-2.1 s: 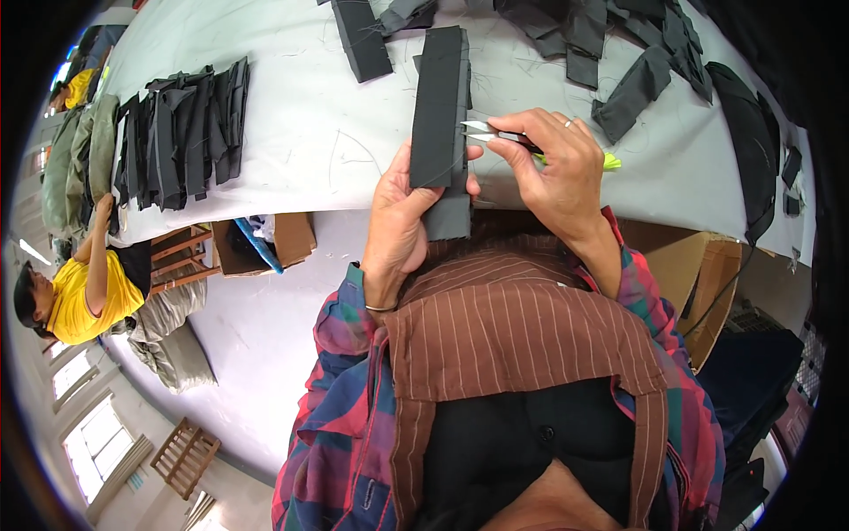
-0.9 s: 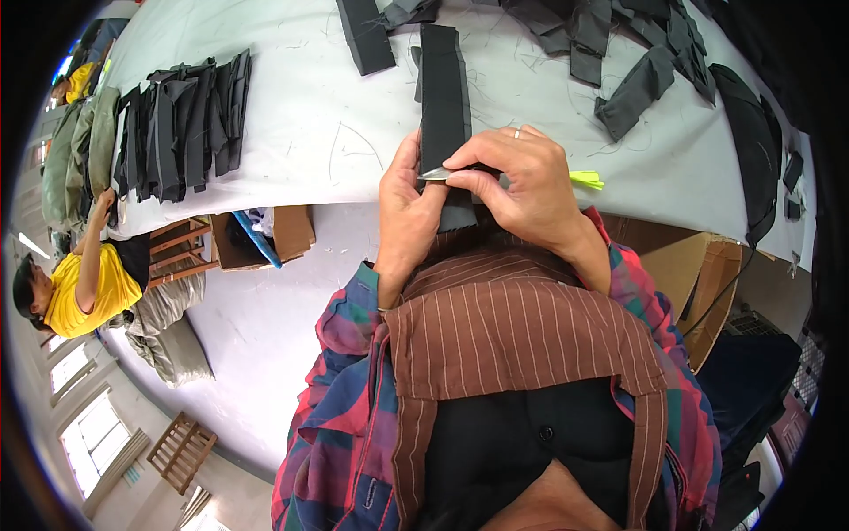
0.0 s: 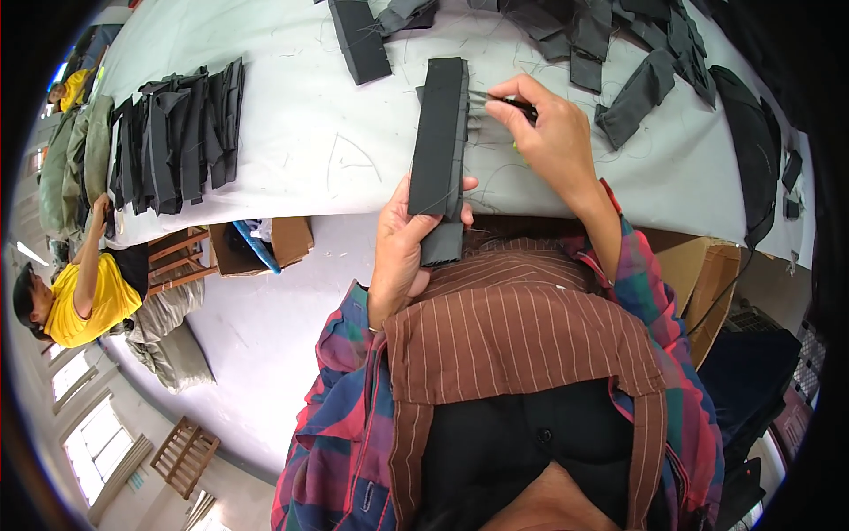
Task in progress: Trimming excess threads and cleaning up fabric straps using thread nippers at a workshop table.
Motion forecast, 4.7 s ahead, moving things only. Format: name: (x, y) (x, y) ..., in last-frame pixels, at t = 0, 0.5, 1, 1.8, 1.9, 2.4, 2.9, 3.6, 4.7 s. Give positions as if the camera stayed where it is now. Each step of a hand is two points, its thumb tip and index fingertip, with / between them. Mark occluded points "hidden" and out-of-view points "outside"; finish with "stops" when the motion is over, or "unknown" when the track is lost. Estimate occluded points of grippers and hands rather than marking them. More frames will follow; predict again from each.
dark gray fabric strap: (440, 153) (391, 105) (410, 132) (444, 162) (439, 163) (446, 173) (447, 162) (450, 172) (451, 174)
thread nippers with neon yellow ribbon: (507, 102) (514, 119) (442, 164) (525, 76) (528, 107) (485, 167) (486, 144) (478, 152) (510, 139)
left hand: (445, 203)/(447, 166) (401, 166)/(404, 138) (418, 167)/(417, 151) (426, 183)/(433, 165) (426, 183)/(429, 165) (432, 181)/(435, 158) (435, 182)/(430, 174) (441, 184)/(441, 162) (439, 204)/(436, 191)
right hand: (493, 105)/(500, 96) (500, 127)/(501, 113) (442, 193)/(432, 150) (491, 90)/(489, 105) (498, 111)/(493, 106) (483, 173)/(488, 155) (476, 151)/(483, 139) (472, 160)/(481, 147) (491, 140)/(497, 123)

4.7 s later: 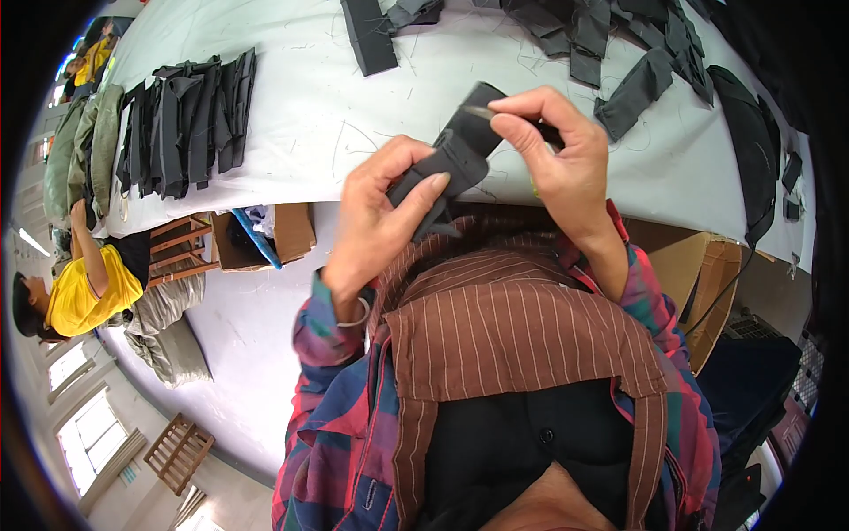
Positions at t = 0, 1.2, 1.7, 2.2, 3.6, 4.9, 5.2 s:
dark gray fabric strap: (455, 157) (436, 98) (441, 96) (434, 98) (440, 105) (394, 96) (420, 127)
thread nippers with neon yellow ribbon: (512, 122) (482, 126) (478, 135) (489, 131) (455, 131) (472, 151) (477, 127)
left hand: (442, 185)/(440, 173) (427, 168)/(419, 164) (434, 165)/(431, 160) (422, 159)/(420, 154) (435, 171)/(440, 163) (442, 157)/(447, 132) (432, 147)/(454, 138)
right hand: (493, 123)/(500, 108) (469, 131)/(475, 120) (469, 143)/(473, 134) (472, 135)/(472, 127) (446, 131)/(464, 127) (459, 161)/(455, 145) (460, 140)/(460, 134)

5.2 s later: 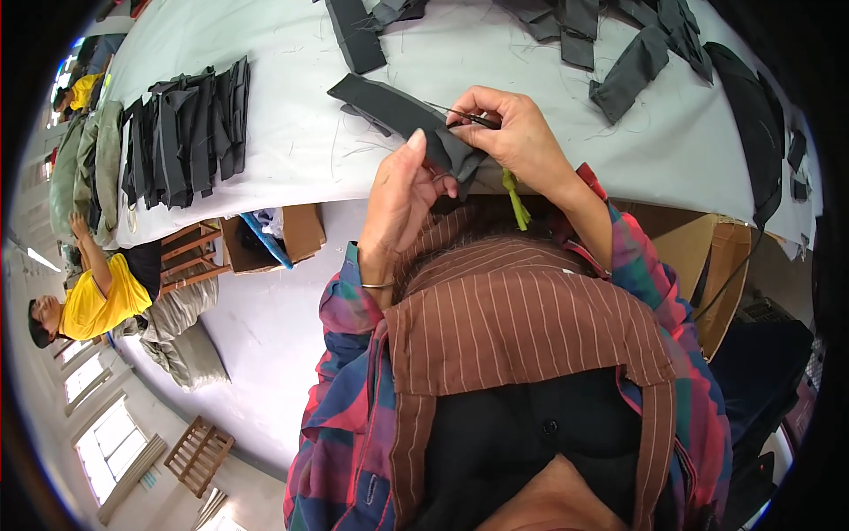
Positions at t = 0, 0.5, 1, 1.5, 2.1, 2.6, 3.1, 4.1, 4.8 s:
dark gray fabric strap: (414, 122) (409, 117) (409, 122) (402, 127) (413, 130) (447, 153) (449, 190) stops
thread nippers with neon yellow ribbon: (472, 118) (493, 127) (487, 168) (514, 154) (514, 146) (518, 91) (523, 107) (505, 120) (503, 116)
left hand: (427, 142)/(449, 131) (441, 145)/(426, 116) (443, 150)/(421, 114) (418, 152)/(374, 113) (428, 148)/(402, 108) (429, 150)/(415, 76) (431, 131)/(455, 122) (440, 131)/(463, 123) (439, 131)/(462, 125)
right hand: (456, 132)/(455, 126) (481, 135)/(482, 112) (484, 176)/(485, 163) (505, 163)/(501, 148) (500, 157)/(502, 141) (487, 111)/(484, 115) (512, 118)/(511, 98) (496, 127)/(496, 115) (495, 120)/(501, 114)

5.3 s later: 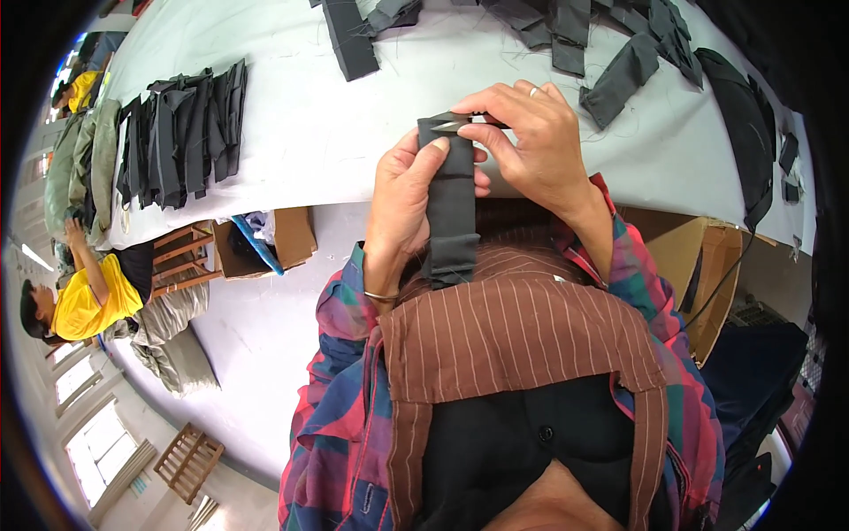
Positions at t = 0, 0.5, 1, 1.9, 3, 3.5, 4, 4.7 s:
dark gray fabric strap: (451, 199) (445, 200) (449, 200) (421, 154) (414, 138) (404, 136) (377, 118) (387, 126)
thread nippers with neon yellow ribbon: (471, 122) (462, 147) (478, 86) (507, 87) (482, 163) (486, 156) (513, 128) (493, 140)
left hand: (439, 136)/(461, 129) (415, 128)/(427, 103) (409, 126)/(440, 113) (427, 183)/(426, 129) (387, 113)/(395, 104) (357, 111)/(363, 112) (398, 132)/(389, 106) (429, 144)/(401, 100)
right hand: (466, 128)/(470, 116) (463, 163)/(459, 140) (458, 93)/(462, 90) (483, 98)/(471, 105) (476, 170)/(473, 163) (485, 159)/(484, 153) (496, 137)/(496, 115) (482, 144)/(490, 137)

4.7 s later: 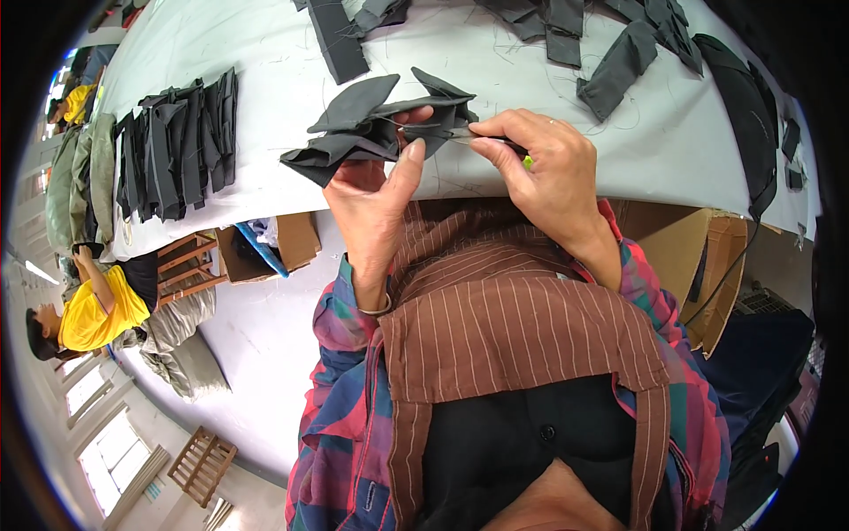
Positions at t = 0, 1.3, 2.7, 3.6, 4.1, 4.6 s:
dark gray fabric strap: (378, 130) (381, 123) (420, 179) (425, 166) (440, 165) (436, 171)
thread nippers with neon yellow ribbon: (488, 138) (498, 116) (500, 84) (459, 147) (457, 142) (469, 138)
left hand: (422, 145)/(392, 102) (365, 120)/(369, 98) (407, 152)/(420, 129) (420, 158)/(406, 96) (438, 165)/(431, 102) (426, 168)/(431, 117)
right hand: (477, 143)/(485, 135) (497, 121)/(486, 108) (491, 90)/(488, 73) (456, 151)/(460, 139) (453, 146)/(462, 136) (460, 143)/(467, 135)

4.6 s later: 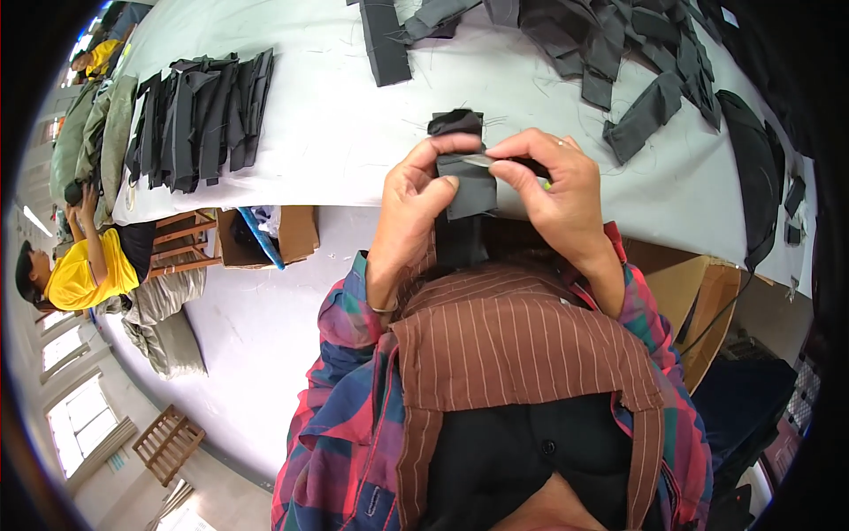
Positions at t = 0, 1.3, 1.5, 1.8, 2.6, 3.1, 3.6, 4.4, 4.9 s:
dark gray fabric strap: (463, 189) (452, 188) (448, 188) (457, 187) (496, 192) (456, 194) (461, 205) (451, 210) (442, 199)
thread nippers with neon yellow ribbon: (501, 163) (516, 177) (516, 177) (526, 165) (625, 146) (518, 223) (533, 144) (520, 151) (508, 164)
left hand: (454, 185)/(465, 137) (452, 199)/(457, 147) (447, 197)/(452, 144) (456, 203)/(466, 149) (483, 220)/(485, 159) (429, 149)/(461, 156) (451, 165)/(460, 188) (447, 171)/(451, 196) (424, 161)/(448, 169)
right hand: (493, 167)/(500, 159) (503, 181)/(511, 177) (497, 179)/(510, 170) (506, 162)/(513, 160) (556, 126)/(564, 115) (499, 210)/(481, 196) (514, 169)/(515, 130) (517, 163)/(517, 144) (516, 174)/(514, 155)

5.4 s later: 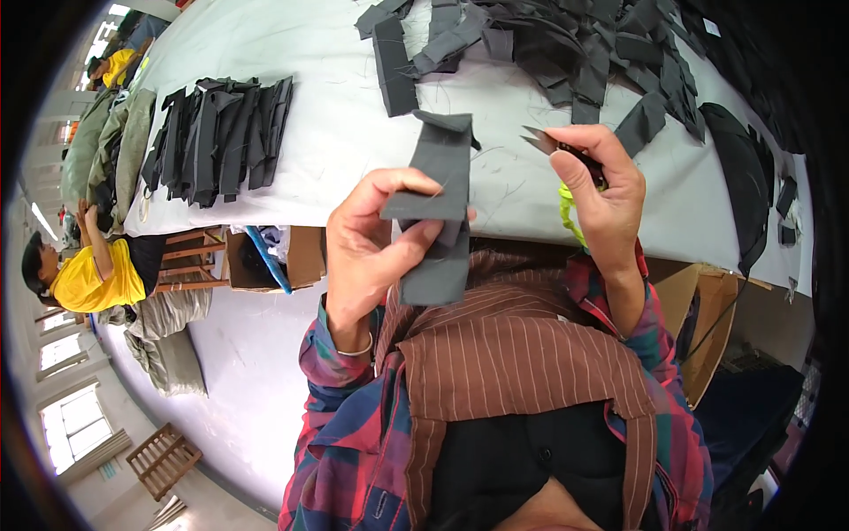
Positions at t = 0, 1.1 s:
dark gray fabric strap: (438, 202) (418, 169)
thread nippers with neon yellow ribbon: (562, 150) (498, 204)
left hand: (437, 217)/(435, 191) (439, 199)/(404, 198)
right hand: (544, 160)/(547, 144) (490, 210)/(483, 200)

